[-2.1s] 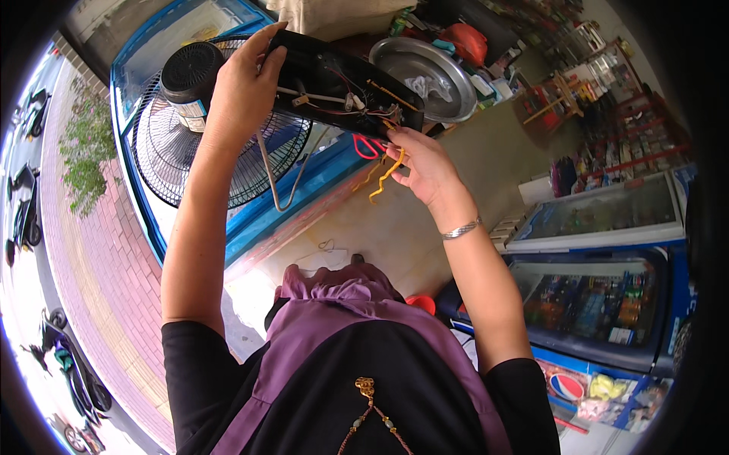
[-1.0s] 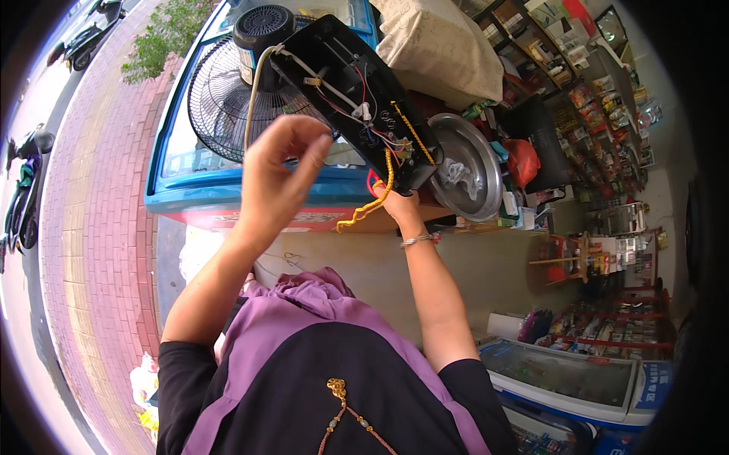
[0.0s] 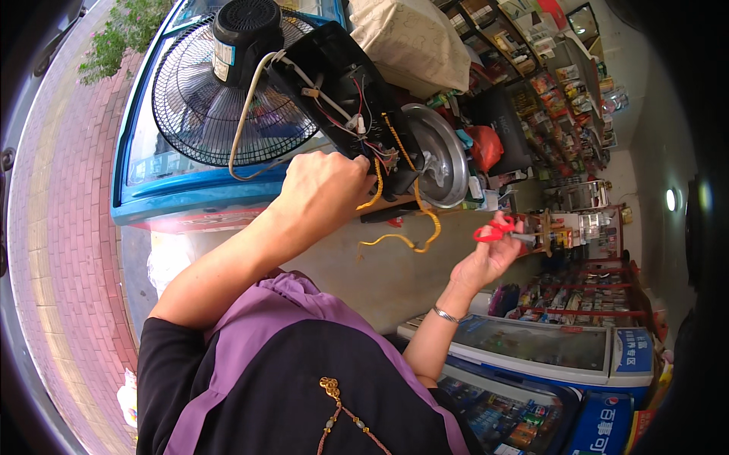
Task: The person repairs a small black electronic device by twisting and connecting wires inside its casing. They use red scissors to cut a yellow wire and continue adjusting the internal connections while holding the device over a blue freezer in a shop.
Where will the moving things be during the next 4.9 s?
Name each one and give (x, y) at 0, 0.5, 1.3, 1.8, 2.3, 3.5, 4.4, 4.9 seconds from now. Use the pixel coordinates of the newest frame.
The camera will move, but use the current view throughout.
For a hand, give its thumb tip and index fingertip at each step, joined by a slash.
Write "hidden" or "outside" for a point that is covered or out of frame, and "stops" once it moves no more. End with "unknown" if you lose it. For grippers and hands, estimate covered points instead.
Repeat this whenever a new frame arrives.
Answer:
red-handled scissors: (505, 232) (393, 239) (379, 213) (376, 211) stops
left hand: (367, 179)/(357, 168) (361, 185)/(352, 172) (364, 187)/(355, 172) (362, 188)/(354, 173) (360, 188)/(350, 179) stops
right hand: (489, 227)/(517, 223) (396, 258)/(400, 217) (387, 232)/(391, 196) (384, 232)/(388, 195) (380, 231)/(383, 192) stops

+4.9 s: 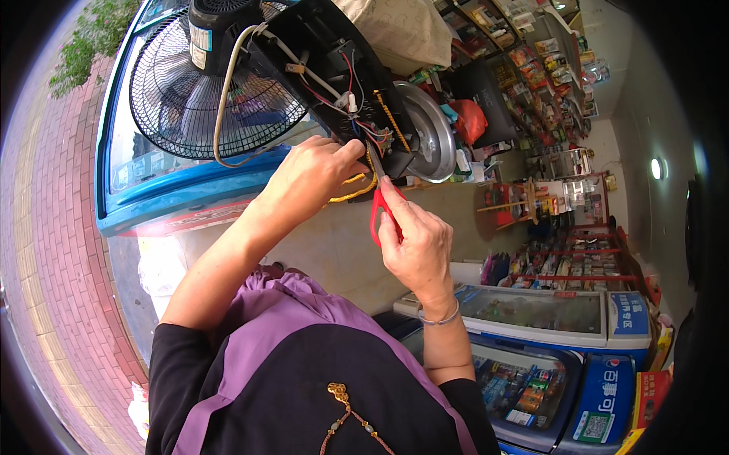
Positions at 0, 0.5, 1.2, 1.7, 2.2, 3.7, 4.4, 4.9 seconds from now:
black electric fan with open base casing: (289, 77) (290, 76) (286, 77) (286, 78) (287, 77) (299, 79) (314, 78) (300, 70)
red-handled scissors: (380, 193) (379, 192) (384, 198) (380, 196) (378, 198) (309, 157) hidden hidden
left hand: (356, 172)/(349, 161) (358, 172)/(346, 163) (357, 172)/(342, 161) (354, 174)/(345, 163) (352, 173)/(345, 160) (307, 153)/(298, 134) (303, 144)/(301, 136) (309, 140)/(309, 129)
right hand: (388, 217)/(386, 178) (387, 216)/(384, 176) (395, 223)/(388, 185) (390, 219)/(385, 184) (387, 222)/(386, 183) (316, 142)/(318, 139) (356, 121)/(333, 114) (372, 119)/(342, 110)

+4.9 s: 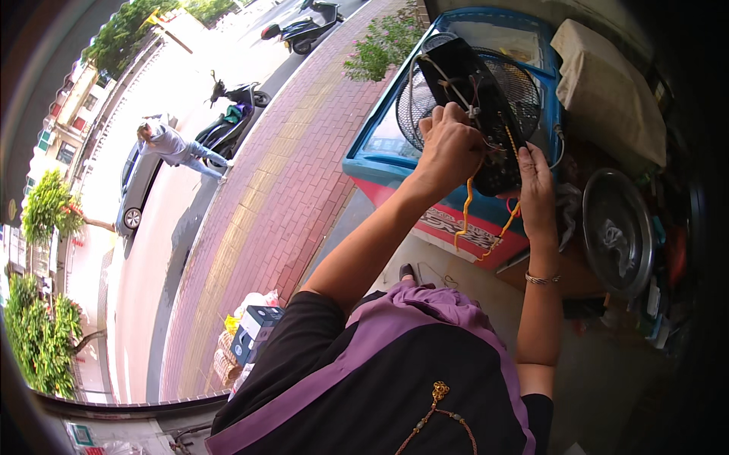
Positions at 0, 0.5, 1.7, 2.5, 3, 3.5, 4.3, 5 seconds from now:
black electric fan with open base casing: (473, 97) (466, 97) (475, 115) (477, 109) (473, 123) (471, 117) (446, 92) (437, 98)
left hand: (479, 152)/(482, 145) (479, 150)/(481, 142) (456, 149)/(454, 139) (461, 149)/(461, 143) (455, 156)/(456, 141) (459, 151)/(456, 142) (480, 155)/(481, 144) (476, 156)/(473, 152)
right hand: (525, 146)/(512, 139) (521, 148)/(514, 142) (502, 148)/(497, 142) (508, 150)/(505, 146) (500, 161)/(496, 151) (503, 161)/(497, 152) (483, 163)/(476, 150) (478, 134)/(473, 127)

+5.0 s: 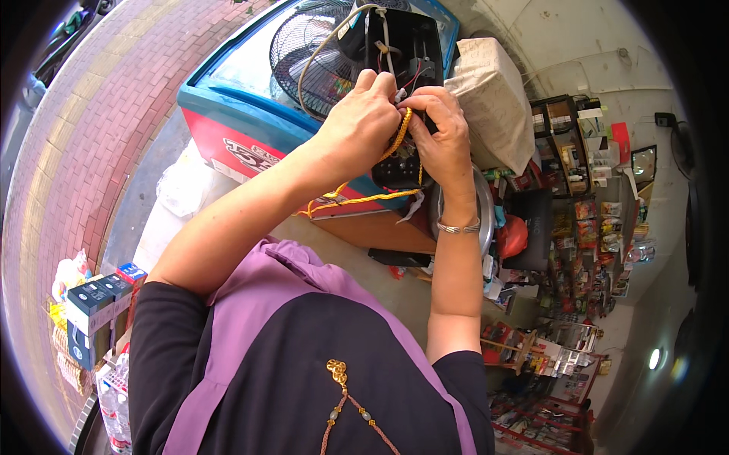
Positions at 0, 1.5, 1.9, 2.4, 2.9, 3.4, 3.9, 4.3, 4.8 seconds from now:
black electric fan with open base casing: (376, 57) (381, 70) (382, 75) (388, 73) (390, 65) (396, 68) (400, 77) (397, 70) (395, 68)
left hand: (388, 133)/(387, 128) (373, 146)/(374, 134) (385, 175)/(382, 149) (402, 185)/(398, 165) (406, 197)/(409, 159) (415, 113)/(414, 107) (416, 126)/(411, 118) (418, 121)/(415, 113) (421, 110)/(415, 107)
right hand: (406, 115)/(407, 107) (396, 153)/(390, 141) (409, 153)/(399, 145) (407, 150)/(410, 145) (415, 148)/(412, 140) (412, 156)/(413, 146) (418, 162)/(419, 152) (418, 153)/(421, 148) (425, 154)/(421, 144)

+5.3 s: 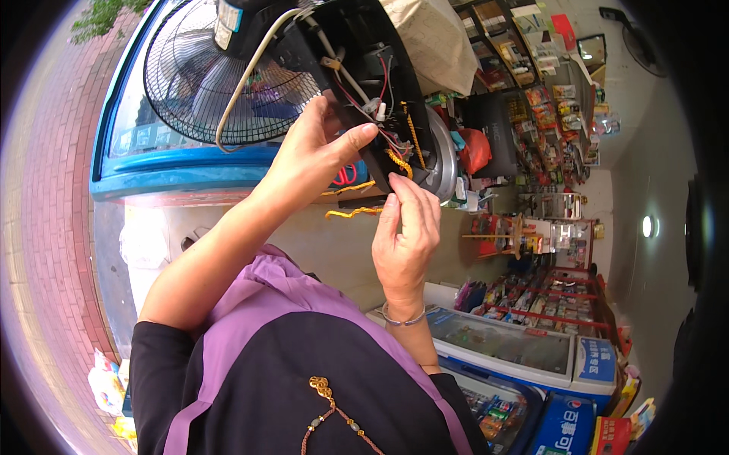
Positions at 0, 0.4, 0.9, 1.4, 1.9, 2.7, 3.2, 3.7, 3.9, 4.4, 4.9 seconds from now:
black electric fan with open base casing: (319, 74) (325, 72) (327, 60) (330, 67) (327, 70) (324, 78) (327, 89) (328, 71) stops
left hand: (374, 126)/(355, 105) (376, 131)/(359, 103) (373, 145)/(364, 114) (377, 152)/(367, 119) (376, 156)/(368, 119) (375, 160)/(374, 124) (376, 166)/(377, 133) (382, 154)/(380, 120) (379, 155)/(376, 121) stops
right hand: (391, 197)/(396, 176) (390, 183)/(390, 167) (395, 163)/(391, 163) (390, 157)/(387, 163) (388, 157)/(383, 160) (386, 162)/(383, 169) (379, 169)/(382, 175) (389, 163)/(389, 162) (393, 160)/(391, 160) (390, 164)/(384, 170) (389, 165)/(385, 171)

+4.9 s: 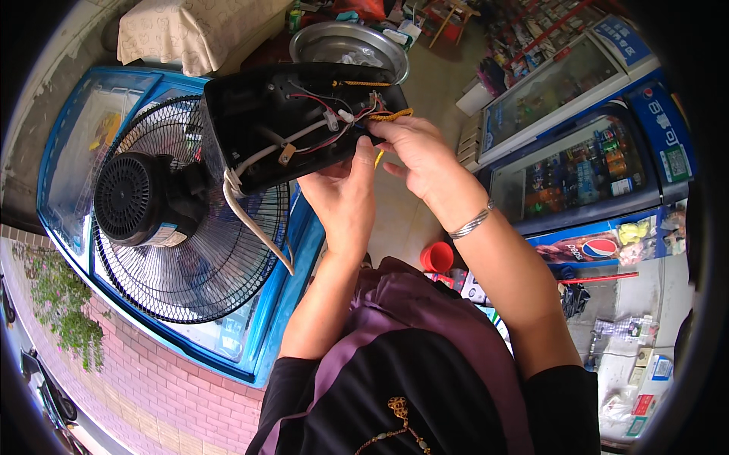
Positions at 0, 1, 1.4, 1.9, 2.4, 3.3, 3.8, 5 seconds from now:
black electric fan with open base casing: (245, 150) (261, 144) (251, 139) (247, 148) (247, 150) (246, 150) (247, 147) (235, 152)
left hand: (365, 140)/(328, 119) (373, 136)/(339, 119) (366, 136)/(328, 116) (366, 141)/(333, 121) (367, 144)/(333, 125) (368, 143)/(336, 124) (368, 143)/(330, 123) (350, 139)/(309, 121)
right hand: (371, 120)/(374, 127) (368, 130)/(376, 133) (372, 124)/(374, 126) (375, 118)/(372, 123) (375, 121)/(373, 131) (369, 125)/(370, 128) (368, 127)/(371, 130) (396, 122)/(390, 120)

